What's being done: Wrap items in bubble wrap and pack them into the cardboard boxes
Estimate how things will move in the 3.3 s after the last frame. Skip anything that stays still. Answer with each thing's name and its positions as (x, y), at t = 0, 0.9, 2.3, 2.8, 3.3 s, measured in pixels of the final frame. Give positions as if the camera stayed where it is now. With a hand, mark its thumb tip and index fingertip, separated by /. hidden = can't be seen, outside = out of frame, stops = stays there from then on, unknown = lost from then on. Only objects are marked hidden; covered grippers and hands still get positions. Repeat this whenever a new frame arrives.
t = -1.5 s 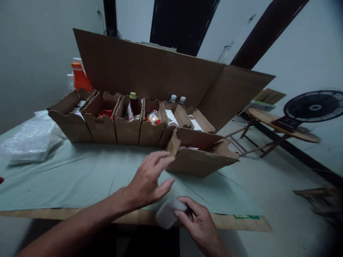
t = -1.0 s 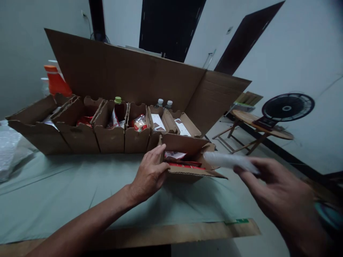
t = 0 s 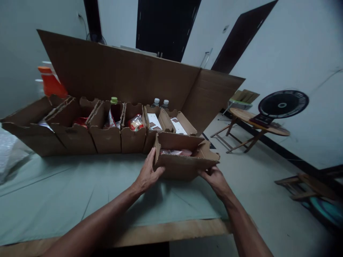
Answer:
cardboard box with red packets: (183, 159) (149, 188) hidden hidden (202, 137)
left hand: (163, 167)/(156, 147) (103, 191)/(107, 162) (124, 190)/(127, 175) (131, 197)/(134, 188) (131, 196)/(136, 191)

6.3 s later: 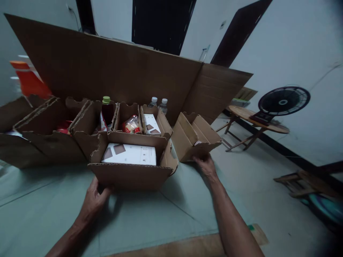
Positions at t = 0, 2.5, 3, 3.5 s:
cardboard box with red packets: (195, 138) (148, 134) stops
cardboard box with white carton: (133, 163) (128, 157) stops
left hand: (111, 183)/(109, 175) (25, 199)/(22, 179) outside outside

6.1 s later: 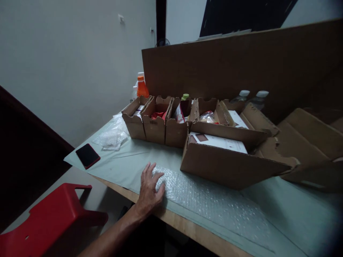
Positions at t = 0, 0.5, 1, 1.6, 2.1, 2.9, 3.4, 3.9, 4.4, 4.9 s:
cardboard box with white carton: (228, 157) (229, 158) (216, 155) (212, 152) stops
bubble wrap piece: (206, 202) (213, 195) (213, 195) (201, 198) (194, 200) (154, 204) (156, 179) (155, 181) (155, 177) (155, 181)

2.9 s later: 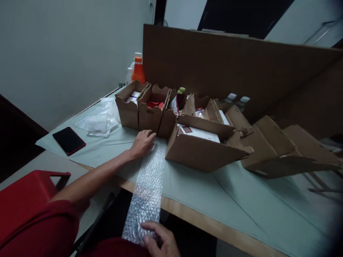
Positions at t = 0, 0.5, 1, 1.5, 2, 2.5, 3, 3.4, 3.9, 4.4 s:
bubble wrap piece: (148, 189) (153, 168) (150, 169) (150, 165) (150, 169) (150, 170) (149, 162) (152, 179) (179, 205) (242, 140)
left hand: (150, 145)/(155, 137) (139, 184)/(146, 170) (136, 188)/(145, 171) (137, 179)/(143, 168) (139, 179)/(145, 167) (139, 180)/(146, 168) (139, 167)/(140, 160) (154, 182)/(155, 176) (170, 199)/(174, 192) (168, 152)/(167, 148)
right hand: (142, 237)/(140, 228) (169, 190)/(165, 179) (158, 193)/(150, 189) (157, 189)/(152, 181) (158, 184)/(155, 177) (156, 182)/(152, 175) (154, 172)/(152, 165) (158, 184)/(158, 177) (191, 203)/(189, 198) (251, 135)/(256, 132)

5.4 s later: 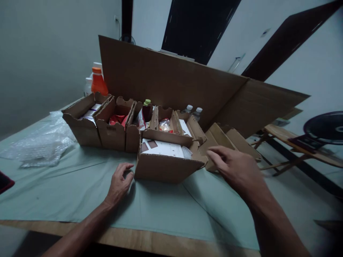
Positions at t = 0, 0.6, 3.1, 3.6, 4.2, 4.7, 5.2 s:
cardboard box with white carton: (167, 158) (171, 167) hidden (225, 174) (218, 154) (217, 148) (217, 148)
left hand: (132, 171)/(134, 167) (146, 183)/(142, 160) (164, 199)/(171, 195) (165, 201)/(172, 198) stops
right hand: (209, 152)/(205, 154) (186, 182)/(187, 178) unknown

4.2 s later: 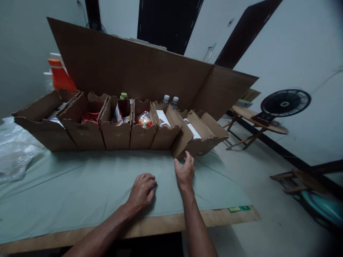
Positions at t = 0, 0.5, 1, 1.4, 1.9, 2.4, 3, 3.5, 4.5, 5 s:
cardboard box with white carton: (166, 127) (166, 127) (166, 127) (166, 127) (166, 127) (166, 126) (193, 187) (157, 165) (156, 149) (156, 149)
left hand: (151, 189)/(158, 186) (151, 189)/(159, 185) (151, 190)/(158, 186) (151, 189)/(158, 186) (152, 189)/(158, 186) (144, 180)/(151, 175) (147, 185)/(145, 166) (128, 186)/(122, 168) (61, 169)/(62, 155) outside
right hand: (177, 160)/(184, 152) (176, 160)/(183, 150) (204, 154)/(218, 150) (206, 153)/(214, 148) (176, 144)/(177, 137) (171, 137)/(167, 135) (234, 223)/(238, 196) (176, 180)/(177, 173) unknown

